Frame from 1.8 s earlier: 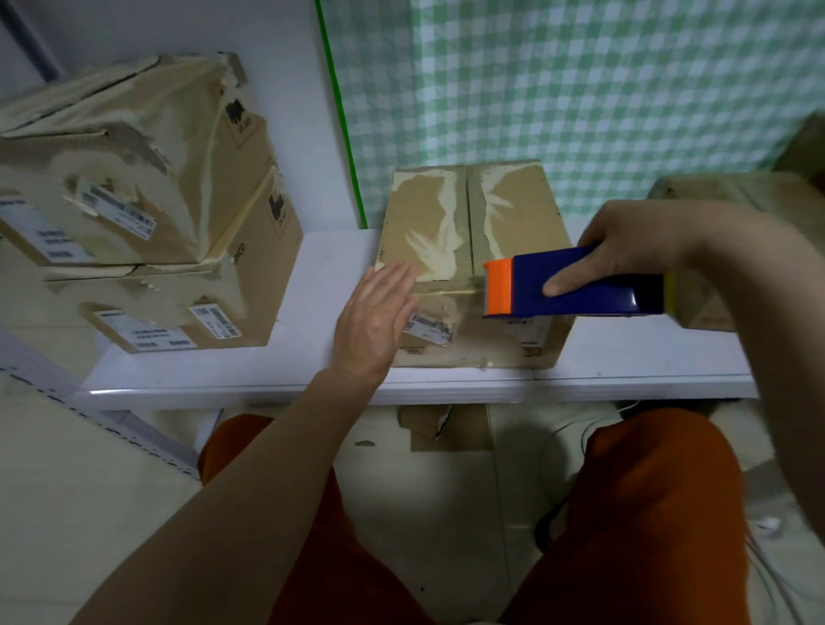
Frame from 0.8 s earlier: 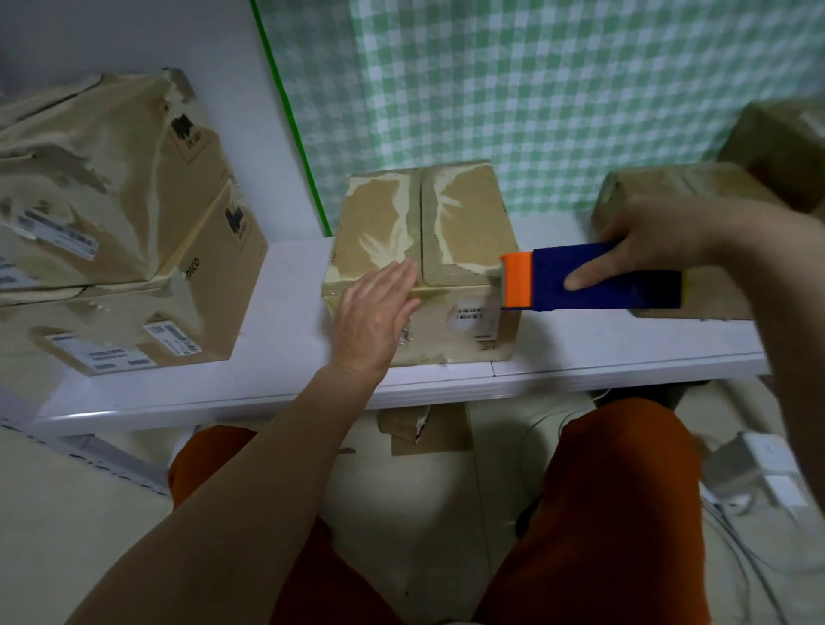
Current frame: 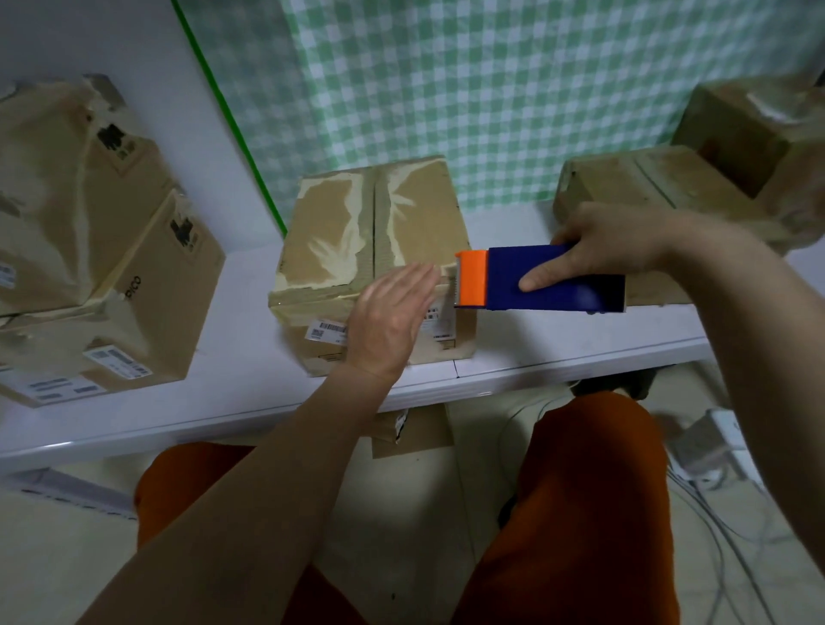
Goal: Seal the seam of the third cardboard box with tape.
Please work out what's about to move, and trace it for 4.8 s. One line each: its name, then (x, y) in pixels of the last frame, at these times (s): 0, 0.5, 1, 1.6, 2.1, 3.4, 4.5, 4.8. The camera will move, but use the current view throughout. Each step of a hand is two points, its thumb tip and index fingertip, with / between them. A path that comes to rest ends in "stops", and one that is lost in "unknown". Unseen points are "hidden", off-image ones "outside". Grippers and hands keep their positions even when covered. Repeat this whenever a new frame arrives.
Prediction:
blue and orange tape dispenser: (541, 280) (590, 266) (627, 268) (577, 274) (559, 275) (521, 299) stops
cardboard box with torn tape marks: (375, 263) (375, 263) (375, 263) (375, 263) (375, 263) (372, 255) (312, 269) (312, 274)
left hand: (424, 298)/(430, 265) (460, 279)/(456, 253) (476, 275)/(468, 242) (477, 275)/(466, 241) (482, 284)/(464, 243) (396, 288)/(359, 252) (389, 304)/(320, 258) (345, 322)/(328, 267)
right hand: (519, 285)/(549, 290) (548, 273)/(584, 274) (590, 277)/(613, 282) (544, 279)/(582, 261) (542, 282)/(561, 278) (447, 231)/(464, 214) (362, 228)/(376, 258) (380, 225)/(399, 230)

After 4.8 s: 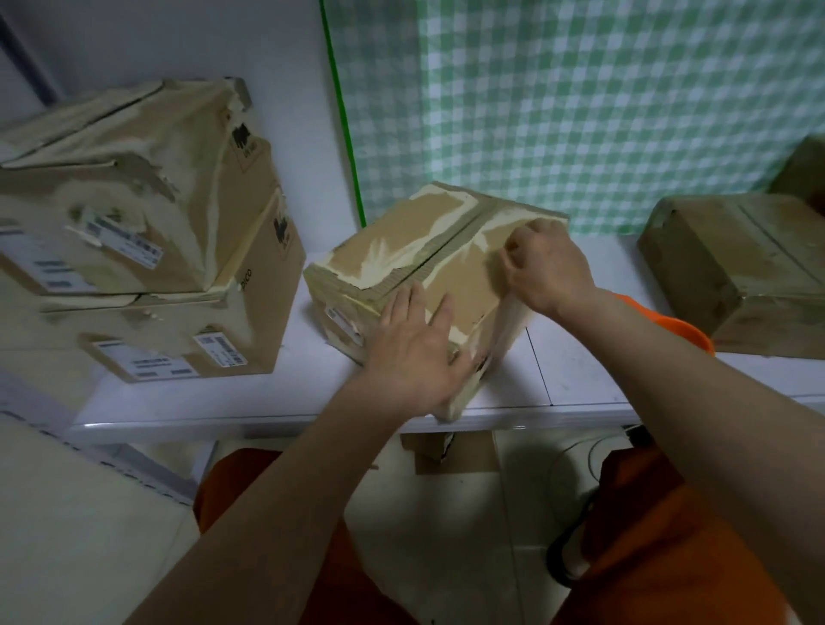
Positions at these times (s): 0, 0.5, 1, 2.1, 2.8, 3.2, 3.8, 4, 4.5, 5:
blue and orange tape dispenser: (668, 326) (668, 326) (668, 326) (668, 326) (650, 314) (631, 312) (540, 381) (491, 371) (481, 307) (458, 293)
cardboard box with torn tape marks: (436, 286) (435, 289) (466, 289) (457, 269) stops
left hand: (469, 338)/(451, 281) (458, 332)/(437, 295) (497, 300)/(492, 270) (511, 312)/(525, 279) (515, 288)/(524, 260) (522, 219)/(546, 247) (441, 315)/(452, 304) (414, 315)/(414, 315) (346, 292)/(352, 289) (357, 292)/(364, 300)
right hand: (503, 246)/(516, 251) (516, 241)/(543, 239) (520, 320)/(529, 341) (595, 286)/(615, 297) (629, 340)/(645, 346) (622, 338)/(608, 330) (553, 372)/(522, 370) (484, 337)/(477, 347) (469, 291)/(493, 297) (443, 287)/(485, 294)

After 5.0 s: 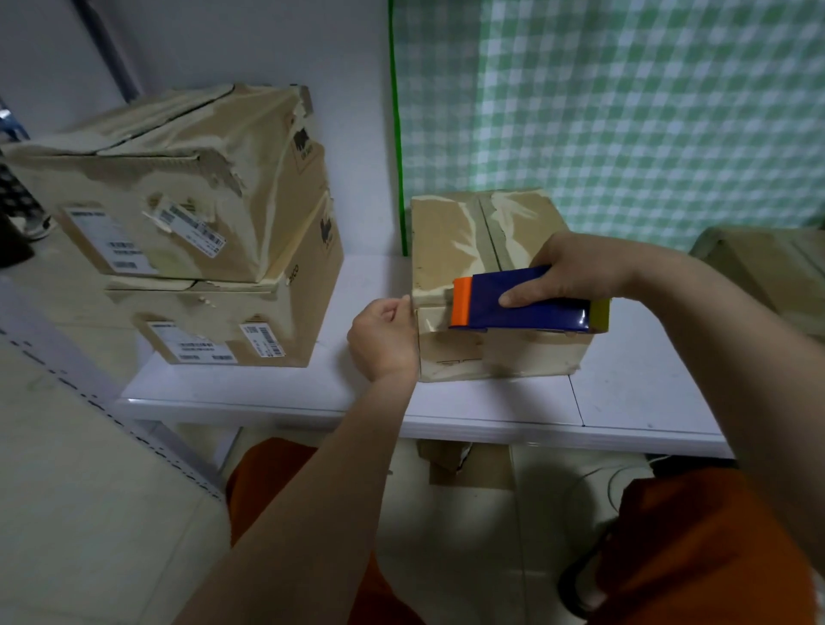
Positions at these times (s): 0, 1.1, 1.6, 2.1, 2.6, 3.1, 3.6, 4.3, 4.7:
blue and orange tape dispenser: (530, 302) (528, 298) (623, 299) (637, 287) (645, 285) (712, 276) (683, 294) (686, 316) (683, 325)
cardboard box with torn tape marks: (495, 280) (495, 280) (495, 280) (495, 280) (495, 280) (507, 267) (478, 272) (459, 277) (459, 277)
left hand: (402, 296)/(408, 303) (440, 311)/(438, 298) (441, 309)/(439, 297) (500, 301)/(501, 295) (489, 304)/(489, 287) (524, 300)/(544, 278) (510, 325)/(526, 294) (519, 339)/(519, 295) (562, 312)/(544, 282)
right hand: (495, 296)/(534, 307) (493, 301)/(532, 306) (582, 309)/(616, 309) (581, 298)/(615, 292) (597, 301)/(637, 300) (648, 283)/(696, 287) (624, 303)/(658, 309) (635, 313)/(665, 321) (645, 323)/(665, 335)

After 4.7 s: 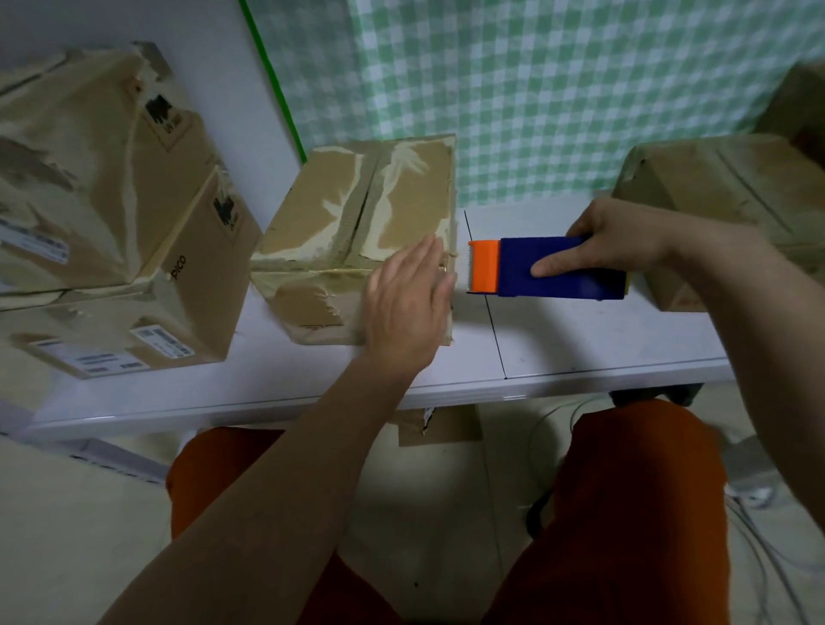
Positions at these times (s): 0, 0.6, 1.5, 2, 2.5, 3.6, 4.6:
blue and orange tape dispenser: (548, 268) (570, 264) (652, 268) (547, 292) (547, 299) stops
left hand: (449, 268)/(436, 237) (450, 260)/(432, 228) (447, 265)/(427, 229) (461, 285)/(426, 222) (414, 288)/(408, 251) (293, 280)/(250, 253) (315, 295)/(253, 250)
right hand: (528, 269)/(557, 278) (561, 260)/(577, 279) (553, 268)/(558, 265) (526, 310)/(547, 304) (399, 292)/(422, 253) (432, 235)/(444, 222) (399, 263)/(437, 233)

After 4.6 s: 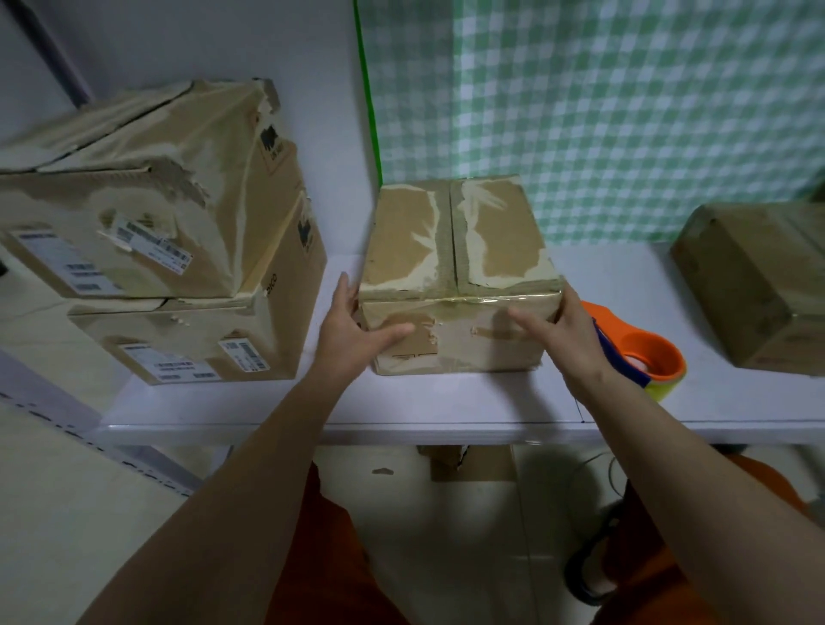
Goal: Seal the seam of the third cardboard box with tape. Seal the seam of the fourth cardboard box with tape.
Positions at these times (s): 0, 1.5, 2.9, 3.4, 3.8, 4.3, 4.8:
cardboard box with torn tape marks: (458, 277) outside hidden hidden hidden hidden (778, 197)
cardboard box with frayed edge and slanted label: (152, 193) (152, 193) (152, 193) (193, 200) (198, 203) (292, 180) (430, 180)
left hand: (414, 325)/(347, 275) outside (207, 210)/(191, 177) (107, 239)/outside (106, 223)/outside (196, 178)/(112, 104) (397, 190)/(327, 102)
right hand: (505, 301)/(532, 274) outside (325, 250)/(339, 184) (154, 218)/(152, 130) (150, 207)/(161, 126) (259, 155)/(298, 79) (465, 185)/(533, 112)

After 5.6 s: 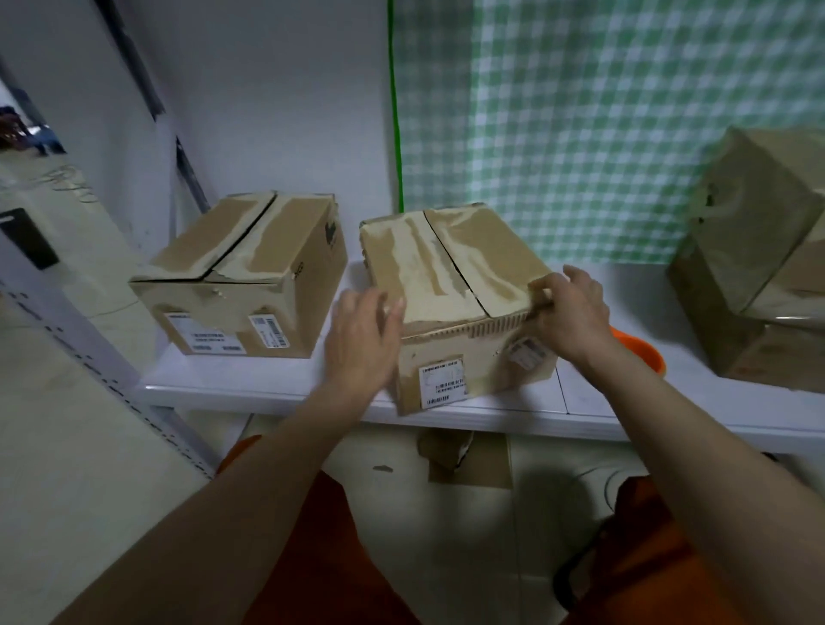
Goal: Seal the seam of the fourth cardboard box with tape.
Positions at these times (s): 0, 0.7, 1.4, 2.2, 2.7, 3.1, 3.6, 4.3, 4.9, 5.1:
blue and orange tape dispenser: (638, 353) (638, 353) (638, 353) (638, 353) (638, 353) (634, 333) (655, 247) (491, 192) (407, 208) (412, 216)
cardboard box with frayed edge and slanted label: (458, 307) (459, 294) (450, 288) (475, 313) (470, 308) stops
left hand: (399, 295)/(386, 289) (425, 253)/(407, 232) (426, 239)/(388, 224) (502, 346)/(485, 265) (565, 372)/(560, 268) (612, 358)/(585, 264) (607, 254)/(553, 210) (416, 177)/(438, 177) (345, 248)/(339, 251) (346, 268)/(338, 269)
right hand: (539, 310)/(537, 280) (441, 297)/(454, 288) (480, 291)/(475, 267) (521, 274)/(557, 254) (605, 304)/(606, 320) (587, 350)/(612, 365) (636, 286)/(645, 293) (527, 239)/(519, 238) (427, 215)/(451, 237) (428, 222)/(451, 237)

